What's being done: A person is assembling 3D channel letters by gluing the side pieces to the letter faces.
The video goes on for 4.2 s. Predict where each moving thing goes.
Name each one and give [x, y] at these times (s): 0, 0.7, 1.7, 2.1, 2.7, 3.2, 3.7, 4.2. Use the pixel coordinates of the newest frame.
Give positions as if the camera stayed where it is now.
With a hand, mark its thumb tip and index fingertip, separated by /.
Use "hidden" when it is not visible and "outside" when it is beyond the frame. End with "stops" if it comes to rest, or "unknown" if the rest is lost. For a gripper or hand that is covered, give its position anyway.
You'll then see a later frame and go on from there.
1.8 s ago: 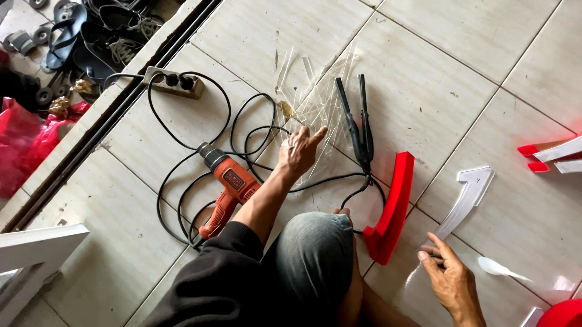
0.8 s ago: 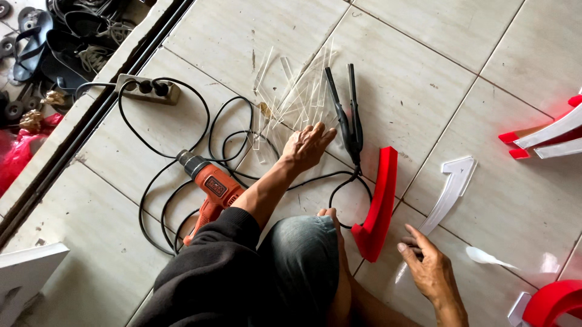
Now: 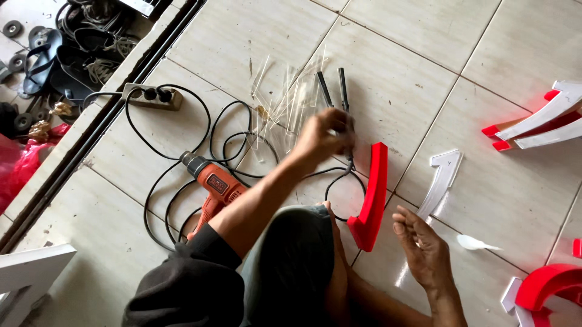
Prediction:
orange heat gun: [217, 183] [217, 183] [217, 183] [217, 183] [217, 182] [271, 159] [463, 232] [461, 234]
white number 1 letter face: [439, 184] [442, 191] [462, 165] stops
left hand: [351, 140]/[352, 125] [353, 201]/[361, 200] [352, 212]/[353, 213] [317, 170]/[319, 154] [225, 231]/[205, 205] [262, 232]/[254, 187] [430, 244]/[418, 236] [425, 245]/[417, 232]
right hand: [397, 228]/[399, 208] [430, 232]/[419, 218] [437, 231]/[419, 224] [453, 253]/[437, 241] [475, 239]/[479, 240] [537, 294]/outside [537, 279]/[571, 268] [452, 257]/[484, 229]

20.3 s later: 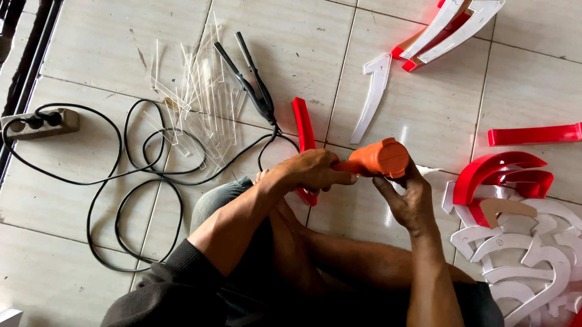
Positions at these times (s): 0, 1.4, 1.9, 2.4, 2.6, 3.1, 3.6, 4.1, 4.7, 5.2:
orange heat gun: [378, 158] [379, 159] [377, 158] [377, 158] [377, 158] [378, 158] [378, 160] [380, 163] [366, 144] [106, 182]
left hand: [351, 179]/[339, 178] [354, 178]/[340, 179] [352, 179]/[337, 180] [352, 179]/[336, 182] [352, 179]/[336, 181] [352, 177]/[337, 181] [355, 164]/[339, 180] [363, 172]/[347, 175] [337, 167]/[331, 147] [139, 218]/[96, 206]
right hand: [375, 178]/[392, 148] [374, 178]/[391, 150] [374, 178]/[390, 150] [374, 179]/[390, 151] [374, 178]/[390, 151] [374, 178]/[390, 150] [374, 179]/[392, 148] [375, 181]/[392, 150] [387, 179]/[405, 145] [372, 175]/[374, 165]

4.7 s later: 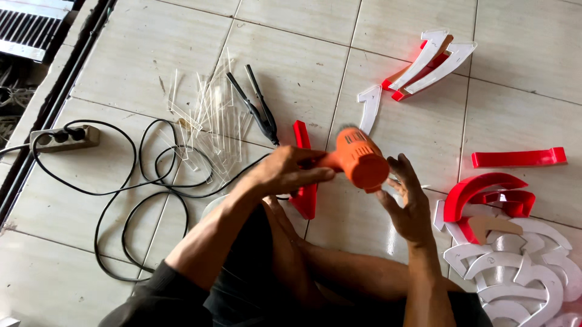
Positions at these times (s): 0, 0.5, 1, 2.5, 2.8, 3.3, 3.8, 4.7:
orange heat gun: [357, 157] [123, 189] [145, 229] stops
red number 1 channel letter: [306, 189] [306, 189] [306, 189] [334, 194] stops
thin clear acrylic strip: hidden hidden [385, 189] [344, 164] [344, 169] [344, 166] hidden hidden
left hand: [331, 174]/[327, 160] [150, 224]/[113, 210] [239, 193]/[232, 167] [334, 168]/[331, 165] [336, 167]/[333, 165] [335, 162]/[332, 159] [337, 156]/[335, 148] [337, 155]/[333, 159]
right hand: [376, 189]/[392, 160] [367, 194]/[368, 184] [376, 191]/[380, 187] [346, 180]/[349, 174] [341, 178]/[344, 170] [342, 174]/[344, 167] [341, 168]/[343, 159] [342, 172]/[345, 167]

